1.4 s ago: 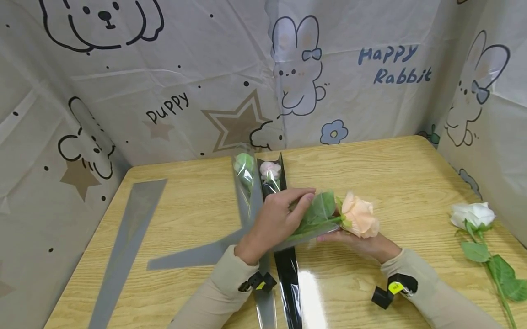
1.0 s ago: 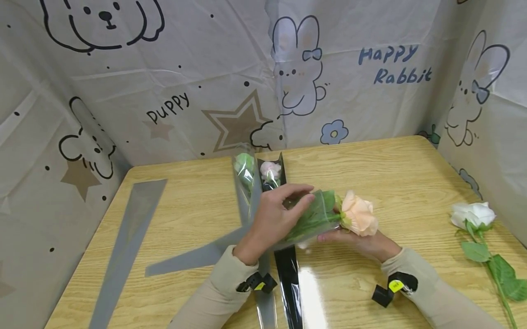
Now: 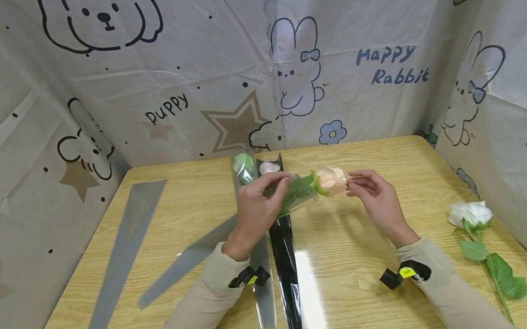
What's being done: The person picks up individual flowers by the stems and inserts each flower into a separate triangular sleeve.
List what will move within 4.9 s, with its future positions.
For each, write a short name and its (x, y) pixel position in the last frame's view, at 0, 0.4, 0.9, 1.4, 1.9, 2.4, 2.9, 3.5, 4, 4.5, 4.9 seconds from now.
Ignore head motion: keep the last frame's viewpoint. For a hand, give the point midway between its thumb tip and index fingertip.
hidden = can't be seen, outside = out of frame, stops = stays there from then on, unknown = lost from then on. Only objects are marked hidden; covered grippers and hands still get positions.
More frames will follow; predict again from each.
peach rose: (322, 183) (320, 185) (318, 190) (315, 193) (315, 195) (321, 197) (322, 198) (324, 194) (324, 195) (324, 198) (320, 199)
left hand: (283, 177) (285, 179) (290, 182) (292, 184) (296, 187) (303, 193) (306, 196) (302, 193) (299, 190) stops
right hand: (340, 179) (341, 177) (336, 185) (333, 191) (331, 192) (330, 189) (330, 189) (334, 184) (340, 182) (338, 185) (332, 189)

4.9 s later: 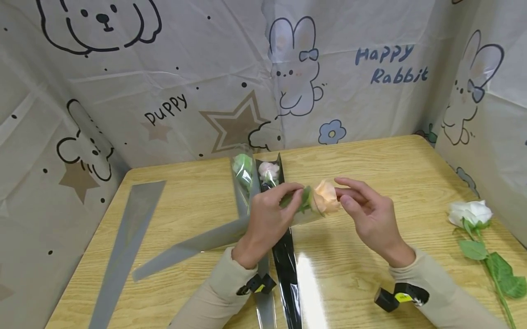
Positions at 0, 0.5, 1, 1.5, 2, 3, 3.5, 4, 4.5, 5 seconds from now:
peach rose: (319, 199) (311, 207) (313, 208) (315, 209) (317, 210) (339, 191) (349, 137) (337, 106) (311, 121) (291, 147)
gray triangular flower sleeve: (231, 233) (233, 234) (235, 239) (236, 240) (239, 235) (275, 202) (263, 179) (331, 176) (318, 178) (299, 210)
left hand: (296, 188) (299, 191) (307, 199) (311, 201) (304, 195) (320, 191) (320, 145) (316, 121) (298, 134) (287, 156)
right hand: (331, 189) (319, 198) (309, 209) (310, 209) (332, 188) (378, 159) (399, 156) (329, 183) (317, 192) (317, 194)

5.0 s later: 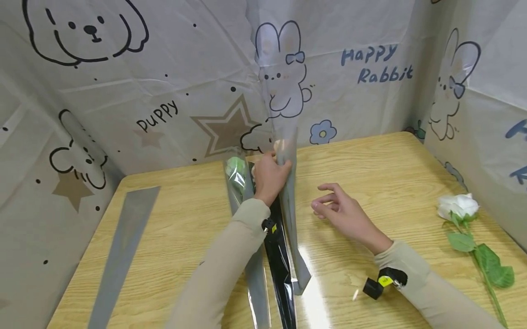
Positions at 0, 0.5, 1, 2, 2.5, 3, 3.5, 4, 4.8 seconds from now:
peach rose: (281, 148) (288, 161) (288, 163) (288, 174) stops
gray triangular flower sleeve: (290, 210) (291, 229) (297, 229) (285, 239) stops
gray triangular flower sleeve: (123, 249) (123, 249) (123, 249) (123, 249) (123, 249) (139, 198) (145, 196) (159, 187) (171, 227)
left hand: (278, 158) (290, 170) (296, 169) (190, 161) (162, 183) (144, 204) (148, 202) (159, 189) (190, 178)
right hand: (307, 194) (307, 195) (307, 196) (308, 202) stops

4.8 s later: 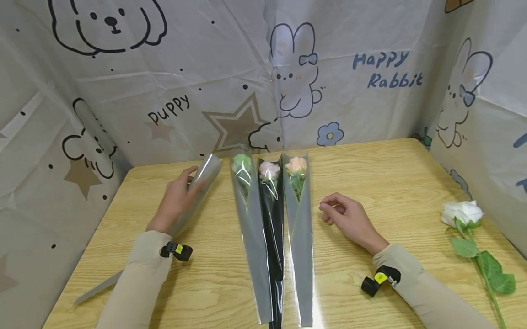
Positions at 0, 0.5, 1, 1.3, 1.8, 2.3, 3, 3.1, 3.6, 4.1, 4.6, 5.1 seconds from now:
gray triangular flower sleeve: (183, 218) (188, 223) (144, 262) (169, 254) (208, 242) (220, 240) (239, 225) stops
left hand: (199, 172) (213, 178) (241, 190) (256, 192) (285, 202) (294, 209) (312, 203) stops

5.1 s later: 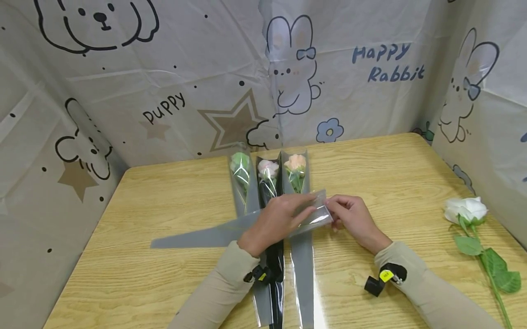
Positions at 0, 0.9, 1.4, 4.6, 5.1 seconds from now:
white rose: (476, 239) (476, 239) (476, 239) hidden (456, 205)
right hand: (316, 204) (318, 200) (335, 196) unknown

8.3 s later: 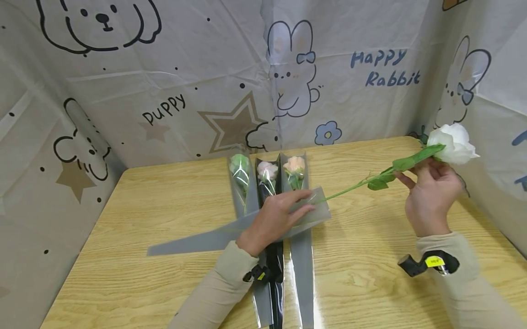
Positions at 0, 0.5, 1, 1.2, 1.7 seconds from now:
white rose: (402, 165) (373, 176) (366, 180) (362, 181) (355, 185)
right hand: (406, 152) (376, 163) (367, 169) (364, 175) (355, 175)

